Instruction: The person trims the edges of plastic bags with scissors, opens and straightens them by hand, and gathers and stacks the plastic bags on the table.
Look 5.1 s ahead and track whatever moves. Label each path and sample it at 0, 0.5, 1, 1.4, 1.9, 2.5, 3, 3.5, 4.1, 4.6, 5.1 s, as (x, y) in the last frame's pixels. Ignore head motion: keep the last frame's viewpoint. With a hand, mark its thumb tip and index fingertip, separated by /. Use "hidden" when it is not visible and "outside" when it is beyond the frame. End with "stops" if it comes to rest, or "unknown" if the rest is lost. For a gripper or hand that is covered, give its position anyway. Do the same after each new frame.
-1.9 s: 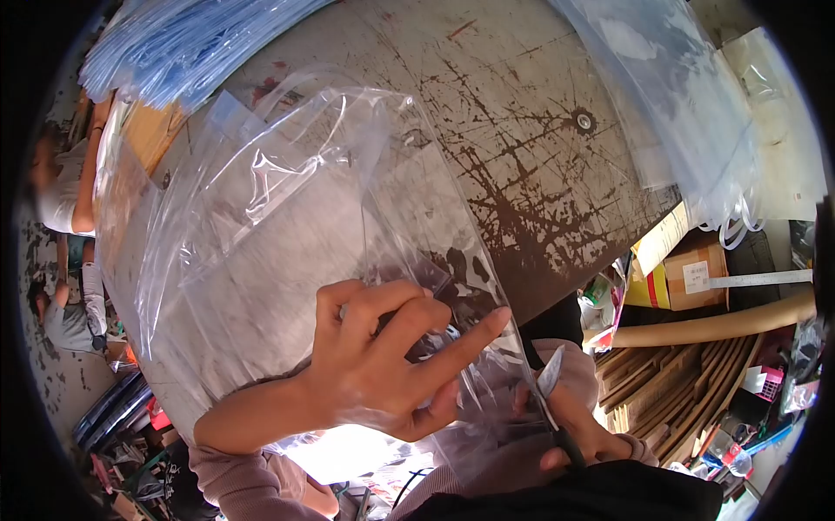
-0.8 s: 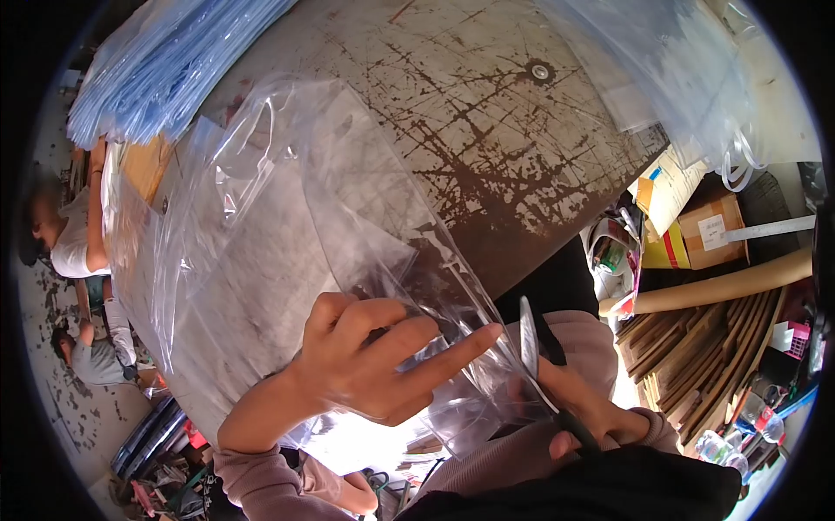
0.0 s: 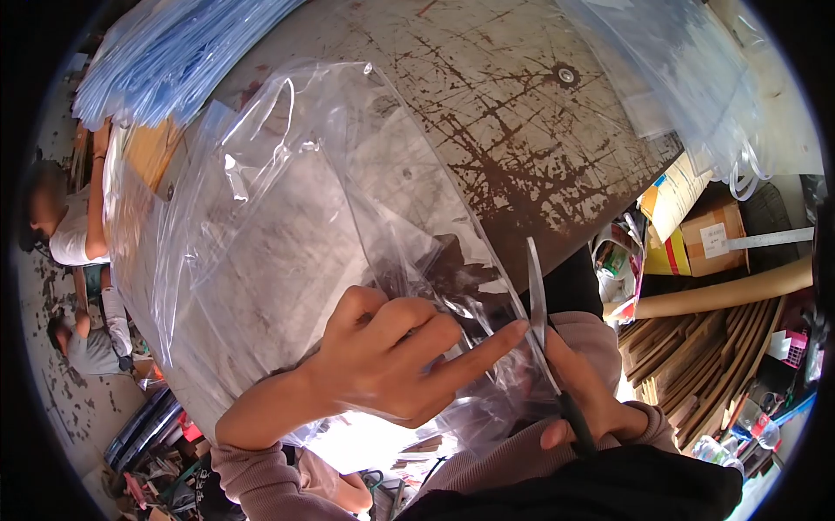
black-handled scissors: (544, 354) (542, 345) (539, 339) (538, 333) (535, 335) (527, 324) (526, 321) (523, 322) (522, 314) stops
left hand: (442, 368)/(507, 321) (445, 365)/(503, 307) (430, 372)/(505, 311) (443, 371)/(501, 307) (426, 376)/(490, 299) (425, 377)/(493, 300) (431, 377)/(496, 301) (422, 378)/(477, 290) (425, 379)/(480, 292) (430, 382)/(486, 290) (429, 375)/(484, 287)
right hand: (532, 453)/(521, 354) (535, 458)/(520, 355) (545, 448)/(521, 356) (535, 450)/(524, 336) (541, 448)/(524, 335) (535, 442)/(515, 331) (524, 439)/(519, 334) (518, 426)/(511, 334) (520, 441)/(512, 325) (524, 446)/(508, 310) (548, 426)/(511, 308)

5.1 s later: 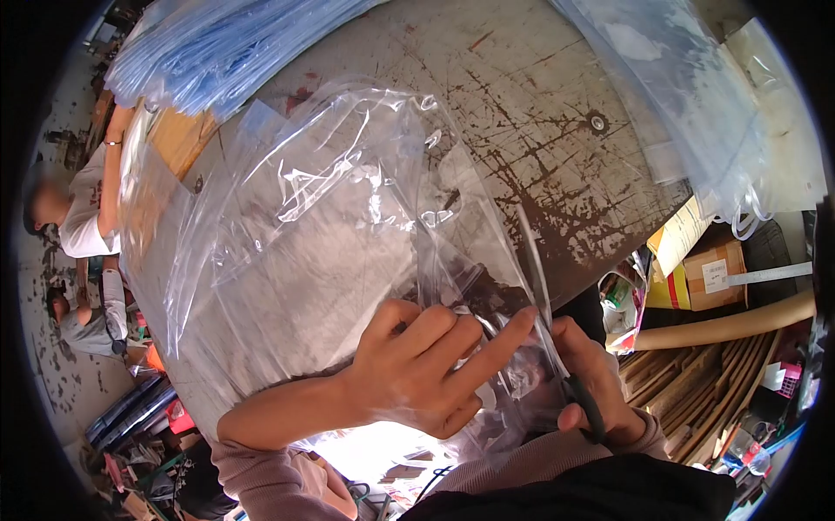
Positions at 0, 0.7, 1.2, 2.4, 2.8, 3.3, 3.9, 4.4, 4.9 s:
black-handled scissors: (549, 335) (594, 204) (565, 194) stops
clear plastic bag: (378, 263) (373, 264) (353, 271) (351, 265) (363, 274) (315, 276) (398, 356) (401, 358) (415, 364)
left hand: (457, 387)/(517, 309) (464, 370)/(529, 331) (462, 363)/(519, 339) (468, 368)/(522, 341) (462, 377)/(537, 339) (457, 380)/(501, 332) (481, 333)/(466, 322) (461, 340)/(467, 325) (466, 310)/(475, 305)
right hand: (567, 433)/(532, 330) (605, 291)/(631, 217) (601, 268)/(604, 212) (537, 313)/(529, 278) (593, 124)/(617, 113) (504, 294)/(495, 228) (512, 343)/(512, 331) (509, 358)/(507, 339) (599, 271)/(606, 226)

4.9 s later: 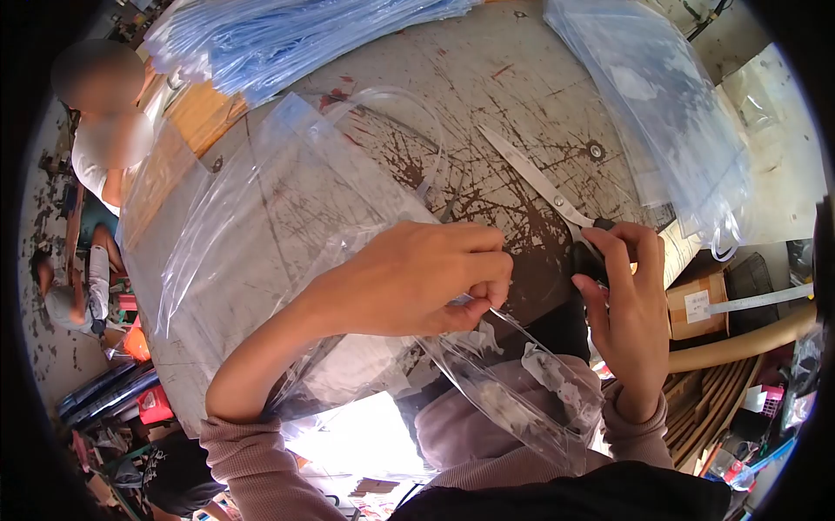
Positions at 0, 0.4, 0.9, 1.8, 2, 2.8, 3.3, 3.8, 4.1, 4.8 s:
black-handled scissors: (564, 207) (581, 238) (553, 368) (550, 369) (551, 371) (551, 377) (555, 371) (550, 351) (553, 352) (541, 349)
clear plastic bag: (424, 349) (427, 353) (432, 357) (428, 350) (426, 348) (421, 348) (427, 348) (407, 301) (413, 297) (412, 293)
left hand: (474, 302)/(485, 295) (473, 314)/(487, 308) (483, 332)/(491, 325) (465, 309)/(464, 289) (467, 305)/(463, 287) (466, 296)/(467, 276) (456, 283)/(460, 260) (458, 363)/(519, 322) (453, 362)/(511, 318) (458, 353)/(507, 313)
right hand: (592, 275)/(599, 234) (617, 311)/(632, 239) (558, 434)/(545, 368) (554, 435)/(549, 372) (554, 441)/(546, 372) (558, 454)/(557, 385) (570, 436)/(552, 389) (575, 416)/(542, 377) (569, 423)/(540, 375) (548, 435)/(530, 362)

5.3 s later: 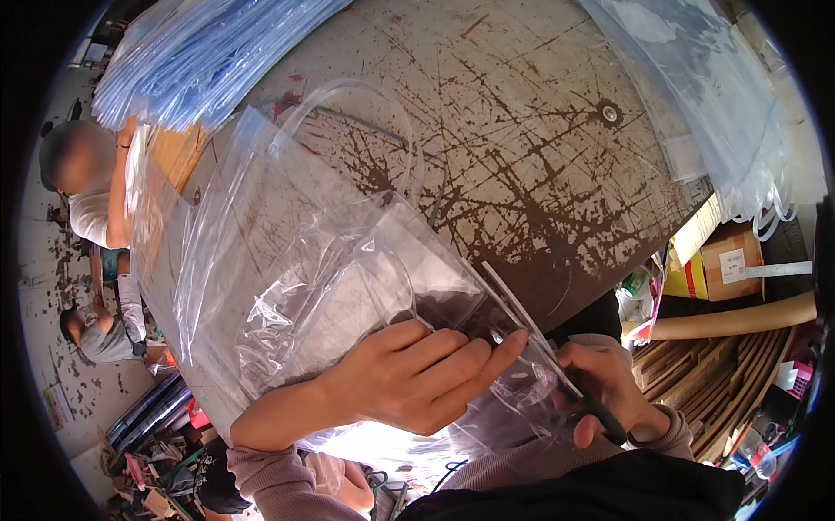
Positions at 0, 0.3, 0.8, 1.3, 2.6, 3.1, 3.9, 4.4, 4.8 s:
black-handled scissors: (551, 357) (550, 357) (550, 361) (547, 360) (541, 358) (538, 355) (527, 349) (560, 341) (590, 180)
clear plastic bag: (398, 317) (397, 317) (396, 319) (394, 319) (390, 323) (388, 324) (378, 324) (377, 330) (386, 331)
left hand: (444, 381)/(507, 338) (441, 384)/(503, 339) (454, 369)/(503, 341) (451, 367)/(498, 335) (437, 386)/(484, 336) (442, 385)/(489, 335) (439, 392)/(480, 329) (444, 376)/(507, 331) (441, 377)/(515, 342)
right hand: (575, 454)/(541, 371) (575, 459)/(538, 368) (567, 451)/(546, 367) (557, 452)/(545, 367) (550, 451)/(536, 347) (546, 448)/(535, 340) (558, 446)/(528, 344) (568, 415)/(590, 321) (629, 256)/(658, 196)

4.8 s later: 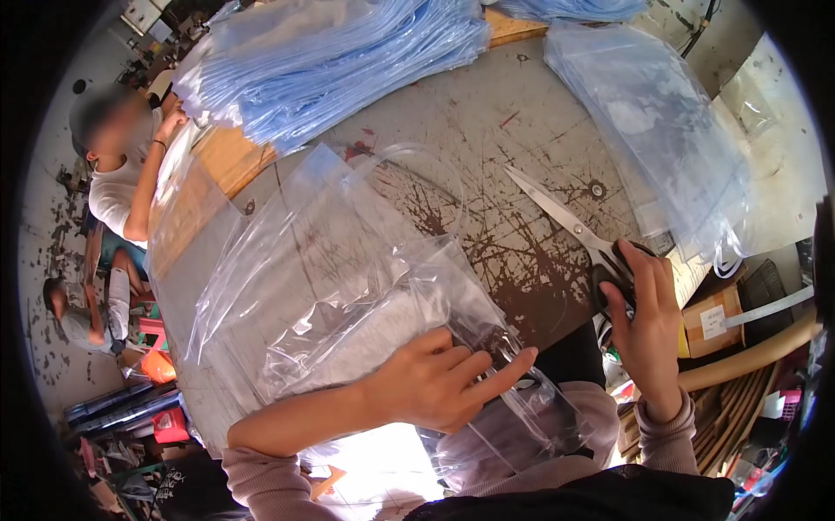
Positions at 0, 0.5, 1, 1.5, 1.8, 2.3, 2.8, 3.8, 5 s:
clear plastic bag: (424, 341) (416, 339) (409, 338) (422, 345) (420, 348) (422, 349) (416, 348) (416, 359) (441, 309)
left hand: (462, 385)/(527, 348) (470, 400)/(524, 377) (487, 382)/(524, 379) (480, 392)/(522, 383) (476, 389)/(523, 383) (490, 392)/(530, 385) (490, 388)/(532, 385) (492, 416)/(481, 399) (518, 239)/(506, 214)
right hand: (608, 289)/(627, 243) (535, 349)/(522, 324) (532, 338)/(517, 314) (454, 173)/(450, 159) (494, 71)/(498, 65) (509, 293)/(506, 254) (479, 294)/(482, 283) (557, 395)/(565, 387) (602, 276)/(596, 264)

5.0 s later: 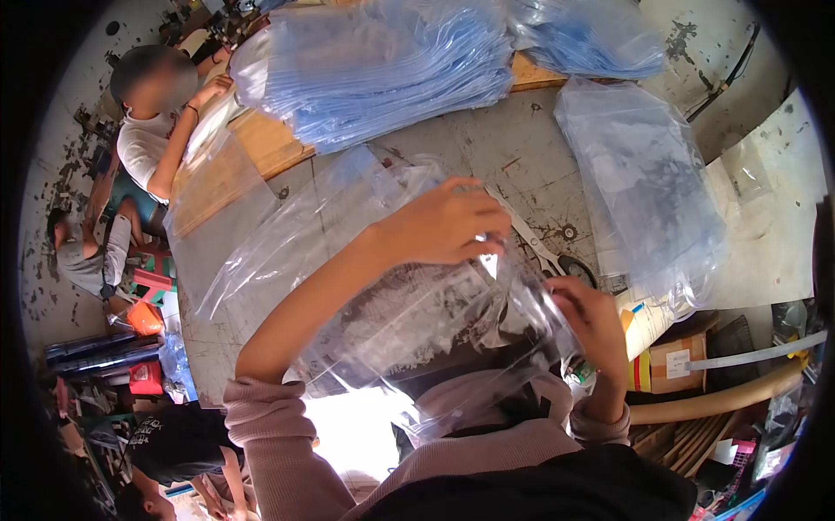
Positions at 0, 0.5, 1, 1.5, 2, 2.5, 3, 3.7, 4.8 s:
clear plastic bag: (431, 302) (448, 292) (442, 293) (444, 292) (436, 288) (443, 274) (459, 293) (471, 278) (463, 278)
left hand: (496, 261)/(490, 240) (498, 230)/(484, 218) (502, 228)/(489, 216) (502, 229)/(489, 217) (510, 230)/(501, 221) (565, 321)/(552, 319) (566, 387)/(557, 393) (519, 269)/(526, 159) (450, 267)/(452, 198)
right hand: (555, 299)/(553, 289) (575, 354)/(564, 341) (569, 351)/(575, 335) (565, 361)/(555, 348) (547, 313)/(521, 275) (491, 296)/(473, 272) (469, 229)/(433, 226) (391, 259)/(411, 195) (395, 283)/(394, 231)

